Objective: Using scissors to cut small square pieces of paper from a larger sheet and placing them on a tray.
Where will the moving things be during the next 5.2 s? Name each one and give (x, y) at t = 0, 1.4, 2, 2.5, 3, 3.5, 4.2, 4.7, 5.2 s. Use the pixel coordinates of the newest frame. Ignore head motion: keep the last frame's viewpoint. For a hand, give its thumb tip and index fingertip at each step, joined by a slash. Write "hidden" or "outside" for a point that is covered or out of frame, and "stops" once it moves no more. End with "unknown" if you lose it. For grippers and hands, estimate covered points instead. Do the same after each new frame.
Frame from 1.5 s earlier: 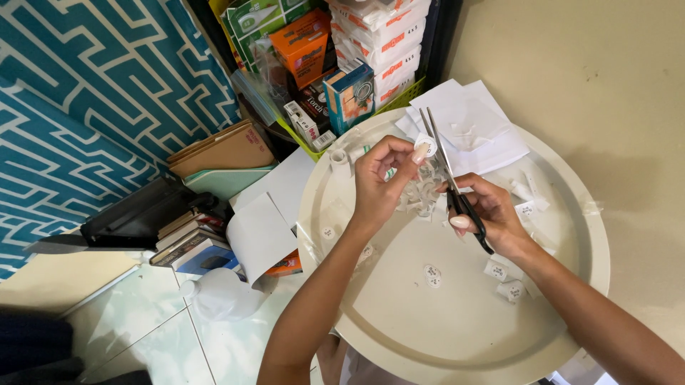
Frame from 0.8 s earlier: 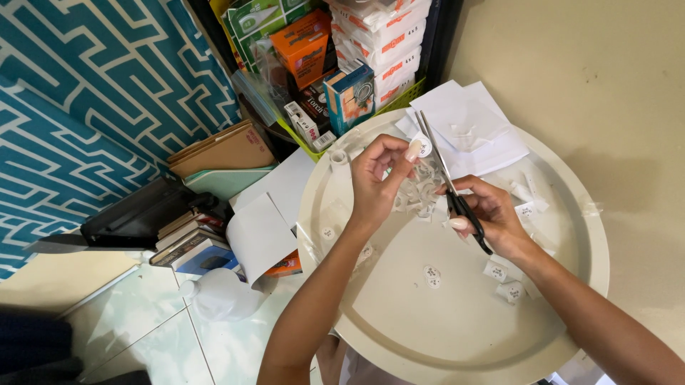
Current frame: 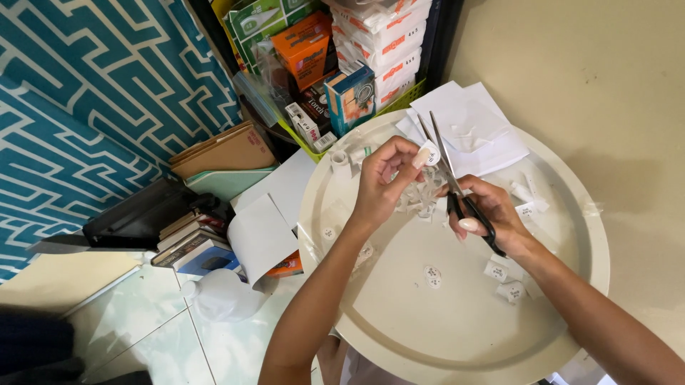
round printed paper label: (429, 154) (424, 153) (422, 149) (418, 149) (414, 150) (409, 150) (403, 149) (401, 148) (409, 150)
left hand: (422, 160)/(423, 158) (419, 158)/(419, 156) (418, 158)/(421, 153) (412, 157)/(414, 155) (407, 153)/(410, 153) (402, 147)/(405, 150) (395, 145)/(398, 147) (394, 144)/(397, 145) (405, 150)/(408, 146)
right hand: (466, 227)/(443, 195) (462, 225)/(445, 196) (459, 224)/(446, 195) (457, 226)/(444, 195) (457, 227)/(445, 197) (453, 227)/(441, 198) (455, 227)/(443, 200) (450, 226)/(439, 198) (455, 201)/(445, 196)

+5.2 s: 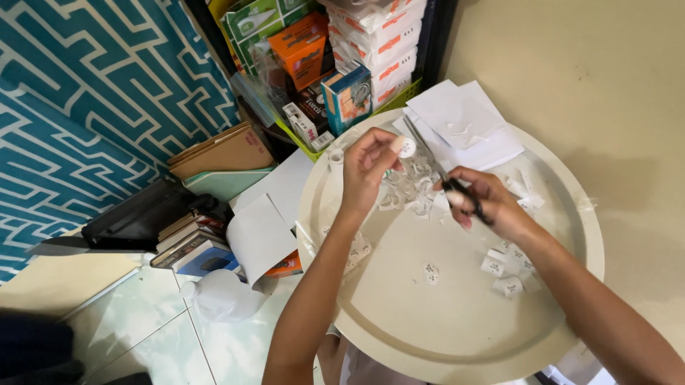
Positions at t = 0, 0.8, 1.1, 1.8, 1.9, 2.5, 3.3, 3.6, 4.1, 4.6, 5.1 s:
black-handled scissors: (443, 175) (462, 175) (468, 163) (478, 148) (493, 138) (471, 165) (457, 167) (449, 172) (440, 178) stops
round printed paper label: (405, 147) (439, 270) (431, 264) stops
curled rectangular printed paper label: (492, 266) (492, 266) (492, 266) (488, 247) (482, 232) (430, 162) (425, 154) (420, 146) stops
left hand: (400, 145)/(403, 142) (448, 271)/(454, 271) (480, 258)/(472, 253) (485, 248)/(484, 239) (482, 232)/(480, 225) (430, 168)/(428, 151) (421, 156)/(419, 140) (413, 150)/(410, 132) (420, 156)/(408, 131) (423, 160)/(411, 143) (425, 161)/(409, 145)
right hand: (449, 196)/(441, 191) (471, 177)/(454, 192) (486, 150)/(449, 187) (495, 147)/(458, 164) (507, 140)/(467, 153) (478, 198)/(448, 169) (451, 204)/(435, 171) (451, 205)/(426, 179) (435, 216)/(419, 182) stops

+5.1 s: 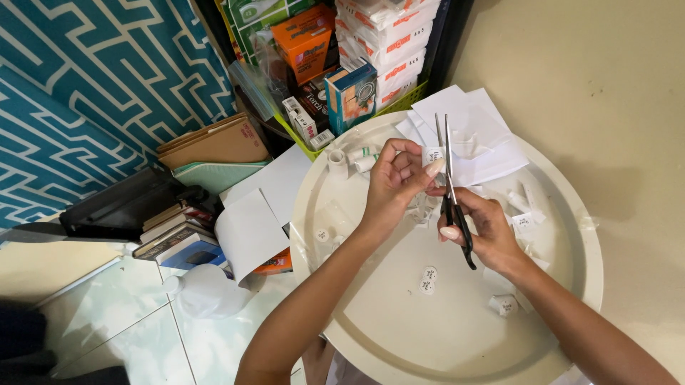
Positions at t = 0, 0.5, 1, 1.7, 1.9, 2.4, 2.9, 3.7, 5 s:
curled rectangular printed paper label: (433, 155) (432, 155) (430, 153) (427, 151) (426, 151) (423, 148) (420, 148) (421, 150) (424, 153)
left hand: (437, 170)/(421, 152) (433, 169)/(417, 152) (432, 166)/(415, 148) (426, 161)/(410, 145) (423, 162)/(407, 144) (420, 157)/(403, 140) (417, 154)/(402, 137) (424, 159)/(416, 142) (428, 161)/(417, 143)
right hand: (440, 232)/(430, 196) (443, 228)/(432, 195) (446, 228)/(432, 195) (451, 228)/(436, 198) stops

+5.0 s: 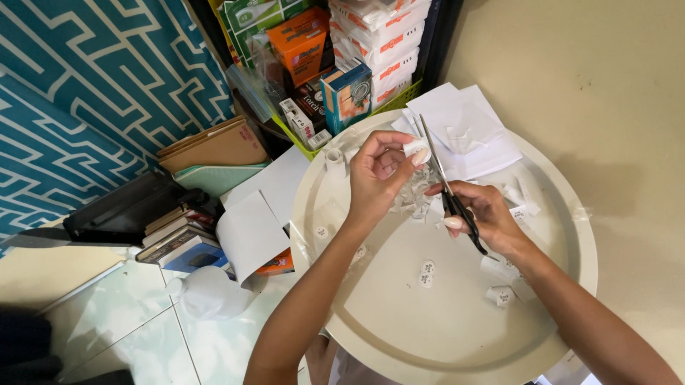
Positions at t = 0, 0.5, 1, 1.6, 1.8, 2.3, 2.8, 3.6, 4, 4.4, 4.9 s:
left hand: (421, 158)/(409, 141) (420, 157)/(408, 139) (416, 156)/(405, 138) (412, 152)/(397, 132) (411, 152)/(396, 131) (401, 145)/(392, 129) (410, 152)/(409, 149) (419, 159)/(417, 156) (416, 158)/(414, 154) (411, 154)/(411, 152) (410, 153)/(412, 149)

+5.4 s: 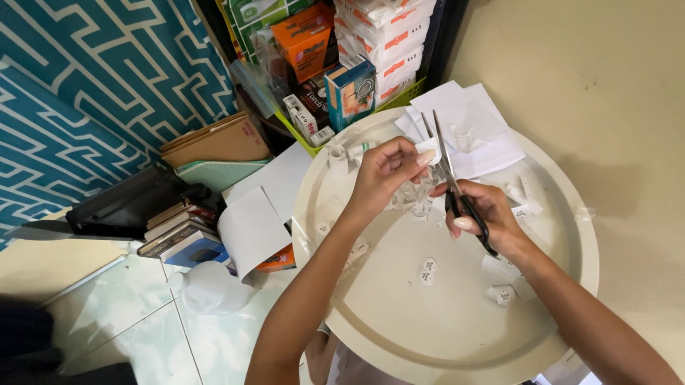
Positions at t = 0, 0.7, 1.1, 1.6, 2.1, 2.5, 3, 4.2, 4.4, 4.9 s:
left hand: (427, 160)/(422, 162) (424, 158)/(420, 158) (420, 156)/(417, 156) (416, 156)/(414, 157) (413, 153)/(413, 150) (423, 160)/(425, 156) (427, 166)/(424, 161) stops
right hand: (459, 224)/(434, 194) (458, 223)/(437, 196) (458, 224)/(439, 198) (458, 225)/(440, 199) (456, 223)/(440, 197) (440, 227)/(432, 194) (433, 230)/(427, 195) (446, 223)/(428, 190) (443, 222)/(429, 192) (441, 221)/(428, 193)

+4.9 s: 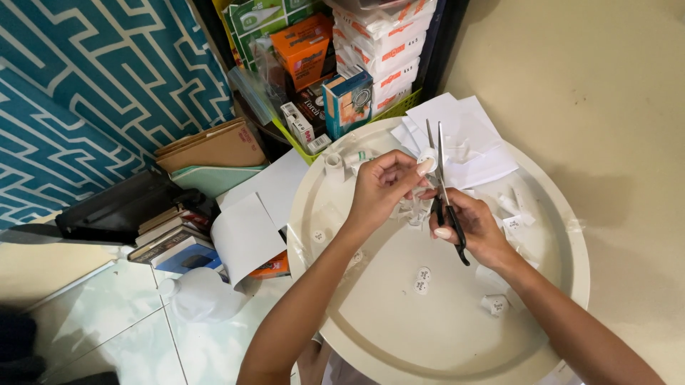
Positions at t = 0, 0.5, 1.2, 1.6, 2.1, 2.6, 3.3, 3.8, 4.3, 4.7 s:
left hand: (426, 173)/(425, 173) (428, 173)/(426, 173) (429, 173)/(427, 172) (429, 173)/(425, 172) (431, 172)/(428, 174) (429, 170)/(426, 171) (423, 167)/(422, 166) (421, 165)/(420, 164) (418, 162)/(416, 163) (414, 161)/(412, 161)

